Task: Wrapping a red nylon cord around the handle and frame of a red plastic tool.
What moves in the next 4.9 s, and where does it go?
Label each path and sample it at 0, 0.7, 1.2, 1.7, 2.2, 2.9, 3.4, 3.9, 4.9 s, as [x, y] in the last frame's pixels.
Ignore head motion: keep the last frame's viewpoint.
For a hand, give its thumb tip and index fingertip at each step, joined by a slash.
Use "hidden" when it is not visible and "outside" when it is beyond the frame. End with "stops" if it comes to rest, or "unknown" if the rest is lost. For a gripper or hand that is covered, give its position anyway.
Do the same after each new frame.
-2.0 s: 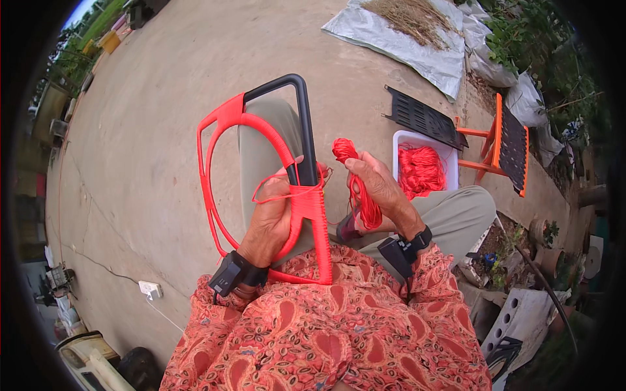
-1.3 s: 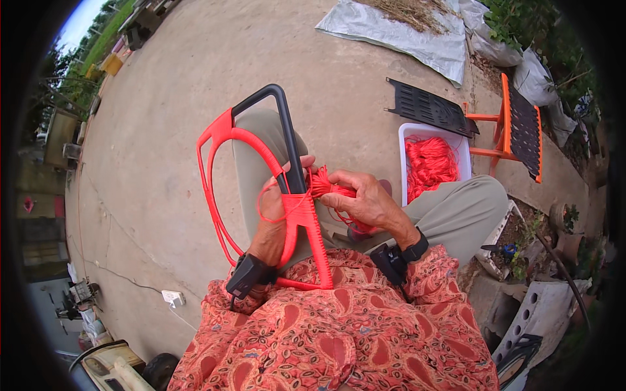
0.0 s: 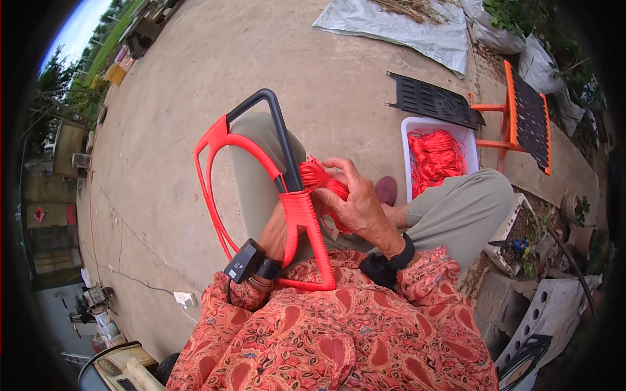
red nylon cord bundle: [326, 186] [326, 191] [324, 177] [370, 141] [549, 151] [360, 213] [497, 145] [538, 105] [317, 181]
left hand: [315, 173]/[328, 171] [317, 181]/[326, 172] [311, 172]/[325, 169] [306, 174]/[320, 175] [303, 173]/[316, 176] [303, 176]/[315, 169] [307, 173]/[318, 166] [310, 184]/[318, 168] [261, 214]/[271, 205]
right hand: [319, 191]/[327, 162] [326, 171]/[324, 148] [348, 169]/[352, 154] [399, 111]/[381, 112] [566, 137]/[562, 136] [347, 198]/[345, 195] [501, 112]/[506, 132] [551, 73]/[555, 89] [296, 198]/[302, 193]

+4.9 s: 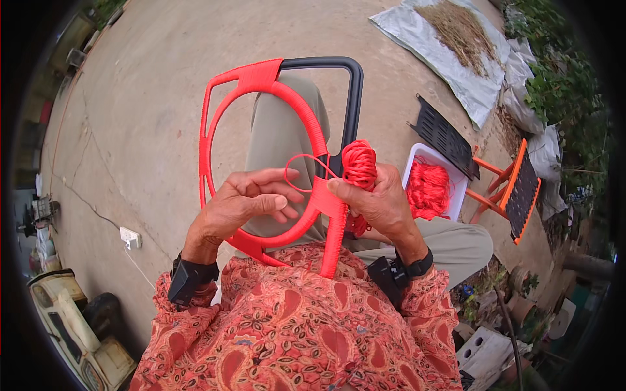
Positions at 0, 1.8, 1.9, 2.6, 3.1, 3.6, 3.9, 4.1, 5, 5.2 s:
red cord-wrapped black frame: [308, 119] [290, 90] [286, 87] [272, 88] [310, 98] [315, 101] [323, 105] [323, 106] [323, 114] [322, 114]
red nylon cord bundle: [359, 178] [335, 141] [333, 146] [311, 165] [323, 168] [321, 154] [322, 152] [321, 152] [313, 159] [312, 158]
left hand: [282, 187]/[291, 180] [337, 176]/[350, 177] [338, 178]/[351, 177] [345, 179]/[344, 186] [353, 193]/[357, 185] [348, 190]/[350, 182] [344, 192]/[345, 179] [344, 187]/[343, 174] [338, 186]/[351, 194] [338, 186]/[351, 193]
right hand: [333, 187]/[335, 183] [312, 125]/[318, 104] [301, 127]/[307, 110] [297, 118]/[291, 102] [317, 139]/[318, 129] [332, 116]/[340, 92] [358, 126]/[357, 127] [339, 134]/[336, 134] [346, 151]/[337, 146] [340, 146]/[334, 134]

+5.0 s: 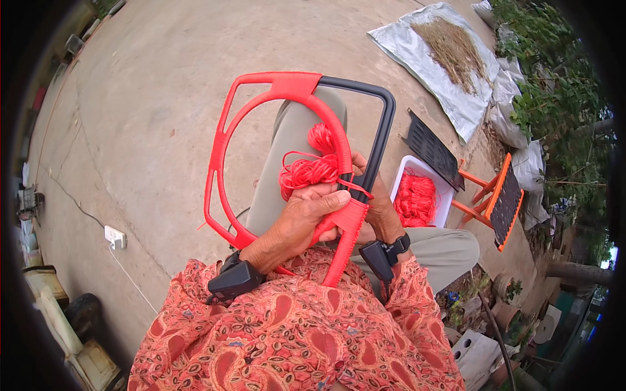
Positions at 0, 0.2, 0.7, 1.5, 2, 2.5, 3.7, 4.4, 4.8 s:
red cord-wrapped black frame: [333, 121] [332, 121] [327, 127] [303, 129] [304, 131] [303, 130] [295, 107] [301, 132] [313, 130]
red nylon cord bundle: [316, 164] [317, 163] [461, 161] [413, 188] [372, 177] [459, 178] [324, 129] [317, 163] [430, 174]
left hand: [344, 190]/[355, 199] [344, 190]/[354, 197] [337, 188]/[349, 192] [310, 179]/[321, 183] [313, 180]/[329, 177] [314, 173]/[327, 177] [311, 180]/[318, 166] [312, 190]/[328, 190] [302, 174]/[325, 177]
right hand: [349, 159]/[339, 153] [346, 153]/[338, 141] [482, 157]/[473, 155] [415, 168]/[398, 153] [368, 156]/[372, 171] [459, 161]/[460, 165] [376, 190]/[373, 189] [351, 187]/[349, 178] [449, 168]/[438, 148]

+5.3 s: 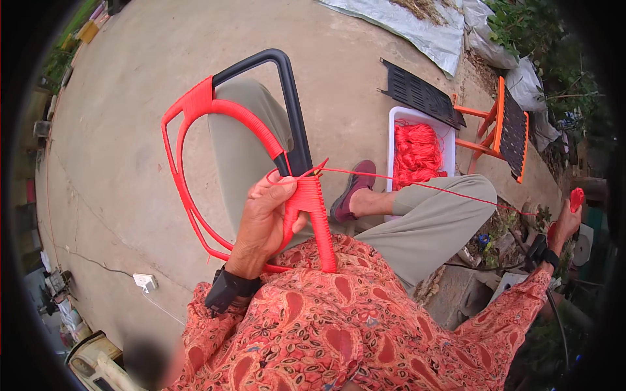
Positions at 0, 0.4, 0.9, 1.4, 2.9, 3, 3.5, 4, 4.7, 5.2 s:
red cord-wrapped black frame: [262, 131] [265, 133] [261, 133] [257, 131] [253, 123] [254, 124] [257, 127] [258, 124] [257, 124] [236, 137]
red nylon cord bundle: [575, 203] [416, 185] [328, 178] [453, 154] [374, 204] [371, 205] [390, 190] [386, 193] [287, 144] [247, 172]
left hand: [286, 177]/[301, 166] [289, 177]/[303, 165] [284, 175]/[298, 162] [284, 173]/[299, 165] [294, 168]/[305, 162] [302, 168]/[308, 164] [306, 177]/[303, 177] [284, 178]/[301, 186] [283, 183]/[303, 192] [262, 186]/[284, 189]
right hand: [569, 192]/[570, 192] [404, 186]/[394, 162] [315, 170]/[311, 167] [454, 133]/[458, 154] [347, 222]/[356, 216] [343, 225]/[358, 219] [372, 196]/[386, 204] [373, 191]/[382, 202] [295, 154]/[294, 136] [270, 176]/[259, 156]

